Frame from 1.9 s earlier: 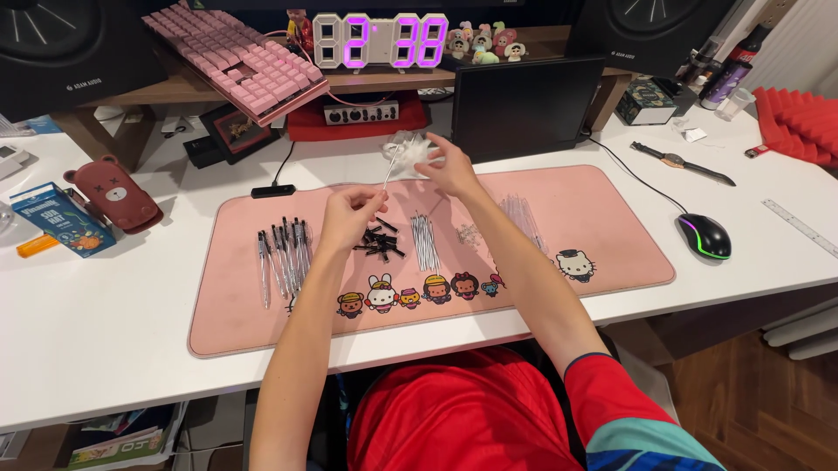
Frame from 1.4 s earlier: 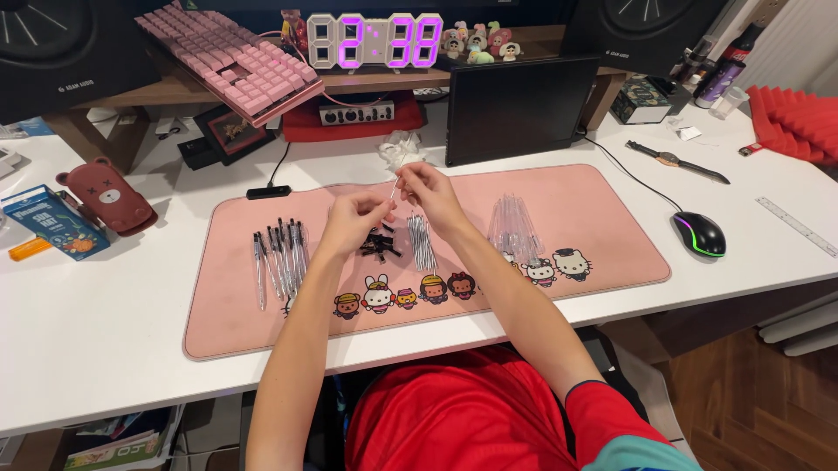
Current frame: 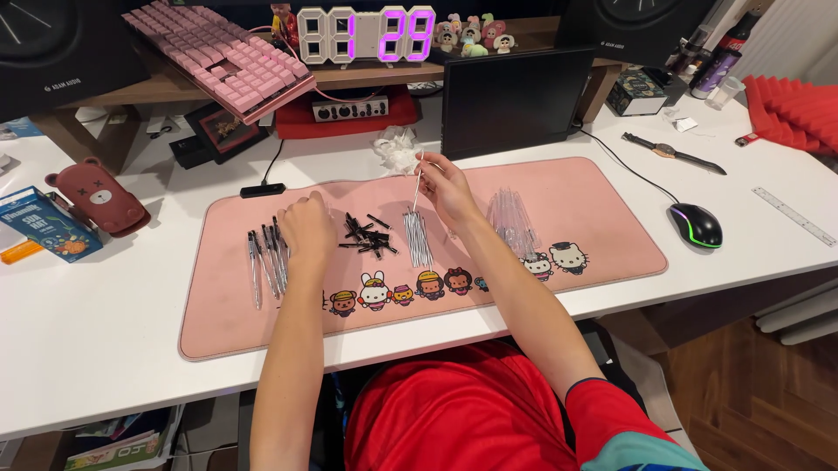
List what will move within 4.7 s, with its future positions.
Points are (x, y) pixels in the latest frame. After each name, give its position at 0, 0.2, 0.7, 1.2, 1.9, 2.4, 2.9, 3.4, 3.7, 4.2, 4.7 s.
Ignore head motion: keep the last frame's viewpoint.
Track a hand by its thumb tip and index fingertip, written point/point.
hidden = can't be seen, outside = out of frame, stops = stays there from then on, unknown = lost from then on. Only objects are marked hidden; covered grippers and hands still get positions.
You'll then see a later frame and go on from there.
thin white pen refill: (418, 183) (422, 185) (432, 164) (421, 174) (390, 192) hidden hidden hidden hidden hidden hidden
clear plastic pen barrel: hidden (333, 207) (375, 226) (376, 229) (373, 219) (370, 217) (349, 209) hidden hidden hidden hidden
black pen clicker piece: (377, 221) (377, 221) (377, 221) (377, 221) (377, 221) (377, 221) (377, 221) (377, 218) (378, 201) (374, 183) (335, 166)
left hand: (326, 220)/(319, 211) (335, 207)/(329, 195) (387, 213)/(392, 198) (393, 221)/(397, 204) (386, 207)/(388, 193) (383, 202)/(383, 189) (357, 189)/(352, 178) (328, 222)/(316, 218) (330, 212)/(317, 213) (380, 195)/(382, 194) (340, 175)/(344, 179)
right hand: (422, 163)/(419, 157) (424, 162)/(424, 146) (447, 147)/(453, 135) (439, 151)/(446, 138) (398, 178)/(397, 171) (396, 180)/(390, 173) (390, 209)/(391, 203) (389, 227)/(398, 224) (390, 210)/(397, 211) (379, 201)/(386, 202) (405, 183)/(408, 160)

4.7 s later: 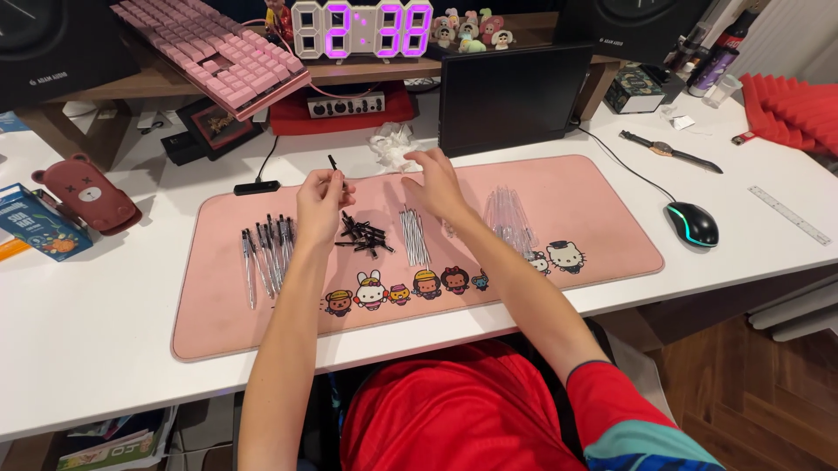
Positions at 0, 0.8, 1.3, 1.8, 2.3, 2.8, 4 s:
crumpled white tissue: (393, 150) (397, 151) (391, 173) (404, 177) (418, 165) (406, 173) (407, 178)
black pen clicker piece: (333, 164) (358, 167) (395, 177) (398, 183) (384, 170) (398, 190) (391, 174)
left hand: (337, 173)/(342, 177) (356, 177)/(357, 178) (393, 191)/(389, 192) (398, 201)/(392, 194) (381, 183)/(378, 178) (396, 203)/(395, 197) (384, 188)/(383, 183)
right hand: (403, 180)/(406, 157) (405, 167)/(410, 148) (398, 187)/(397, 179) (397, 185)/(403, 189) (419, 169)/(420, 168) (408, 182)/(408, 179) (404, 178)/(398, 171)

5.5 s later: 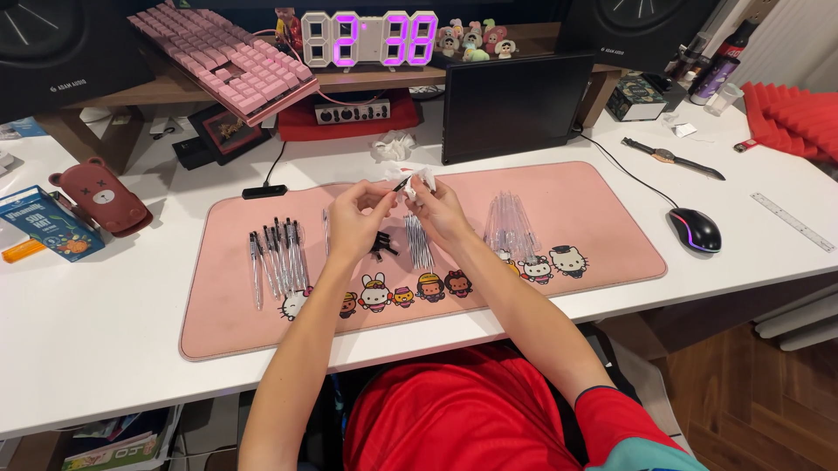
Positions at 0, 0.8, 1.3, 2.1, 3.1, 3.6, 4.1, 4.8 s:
black pen clicker piece: (401, 184) (400, 189) (399, 189) hidden (370, 176) (393, 193) stops
left hand: (394, 196)/(393, 192) (397, 198)/(396, 195) (393, 193)/(394, 192) (381, 185)/(380, 179) (375, 180)/(383, 180) (397, 195)/(393, 199) (396, 204)/(396, 196) (389, 187)/(391, 214)
right hand: (412, 176)/(409, 179) (407, 181)/(410, 186) (405, 182)/(407, 187) (417, 173)/(418, 174) (407, 181)/(410, 186) (396, 194)/(398, 194) (405, 186)/(408, 185) (406, 180)/(405, 179)

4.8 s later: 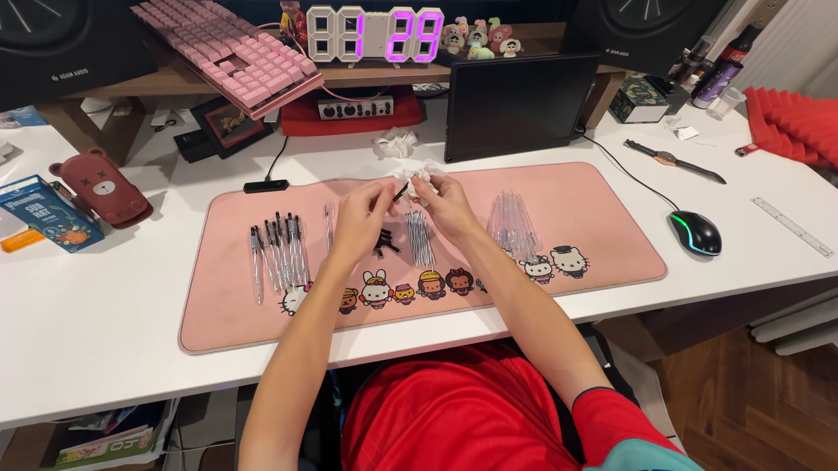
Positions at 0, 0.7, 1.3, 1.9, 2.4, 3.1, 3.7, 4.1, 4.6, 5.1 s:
crumpled white tissue: (418, 177) (417, 177) (419, 177) (414, 167) (399, 154) stops
clear plastic pen barrel: (329, 226) (329, 226) (329, 226) hidden hidden hidden hidden (361, 209) (386, 215) (384, 217)
black pen clicker piece: (401, 191) (403, 187) (402, 187) (362, 159) (374, 165) (407, 182) stops
left hand: (394, 183)/(395, 210) (399, 192)/(396, 205) (397, 189)/(398, 199) (354, 168)/(361, 178) (367, 172)/(369, 180) (350, 169)/(364, 181) (333, 214)/(319, 210) (370, 192)/(367, 188) (394, 211)/(396, 200) (393, 211)/(394, 198)
right hand: (411, 176)/(409, 175) (409, 180)/(407, 176) (408, 179)/(406, 175) (410, 173)/(419, 165) (397, 170)/(402, 155) (409, 169)/(408, 173) (415, 171)/(411, 161) (422, 167)/(423, 157) (427, 161)/(427, 152) (419, 167)/(420, 160)

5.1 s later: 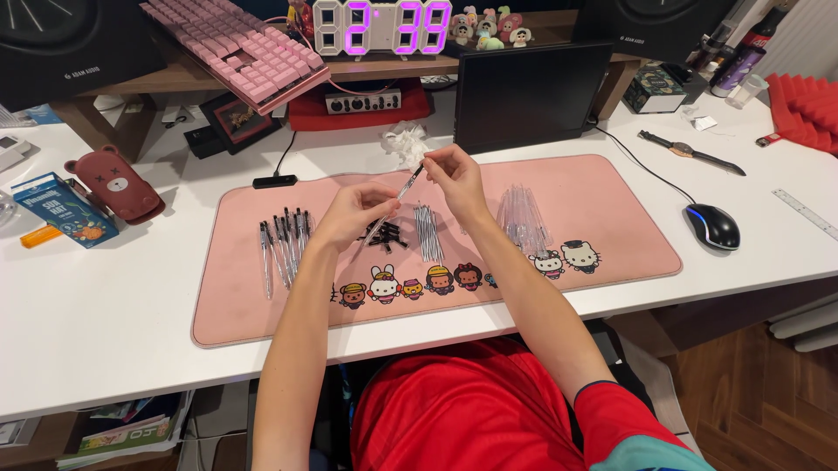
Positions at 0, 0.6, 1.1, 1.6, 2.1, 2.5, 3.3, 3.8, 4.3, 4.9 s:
clear plastic pen barrel: (389, 212) (386, 212) (399, 199) (399, 194) (399, 198) (398, 195) (398, 197) (398, 192) (400, 196) (398, 183)
left hand: (399, 206)/(400, 193) (398, 202)/(398, 190) (401, 203)/(406, 198) (401, 201)/(404, 195) (402, 202)/(404, 196) (400, 201)/(402, 195) (403, 202)/(403, 196) (400, 198)/(401, 194) (404, 200)/(405, 194) (379, 171)/(393, 182)
right hand: (425, 161)/(426, 153) (411, 171)/(409, 165) (424, 161)/(422, 152) (399, 186)/(413, 151) (405, 179)/(414, 147) (403, 177)/(413, 145) (405, 180)/(419, 144) (401, 183)/(416, 146) (406, 174)/(417, 147) (429, 156)/(428, 148)

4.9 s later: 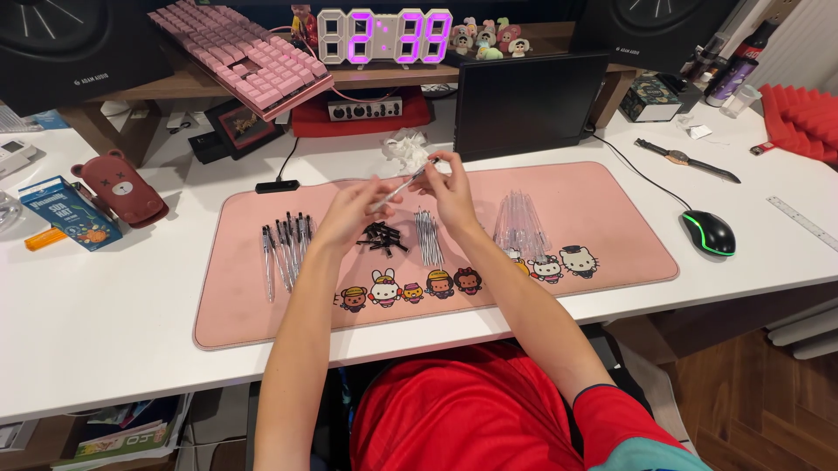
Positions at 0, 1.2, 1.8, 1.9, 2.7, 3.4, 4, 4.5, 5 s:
clear plastic pen barrel: (399, 188) (386, 209) (397, 169) (400, 164) (397, 168) (336, 182) (285, 237) (255, 269) (255, 269)
black pen clicker piece: (423, 171) (365, 236) (366, 175) (367, 168) (367, 175) (310, 143) (272, 207) (251, 244) (251, 244)
left hand: (381, 176)/(394, 187) (394, 192)/(403, 201) (339, 156)/(381, 168) (341, 158)/(375, 162) (351, 161)/(383, 161) (329, 166)/(327, 158) (279, 236)/(266, 231) (355, 183)/(345, 185) (411, 189)/(411, 182)
right hand: (430, 162)/(429, 155) (420, 174)/(411, 172) (437, 161)/(432, 161) (438, 160)/(433, 160) (433, 162)/(427, 161) (371, 245)/(363, 240) (534, 209)/(541, 210) (540, 221)/(554, 220) (403, 178)/(403, 178)

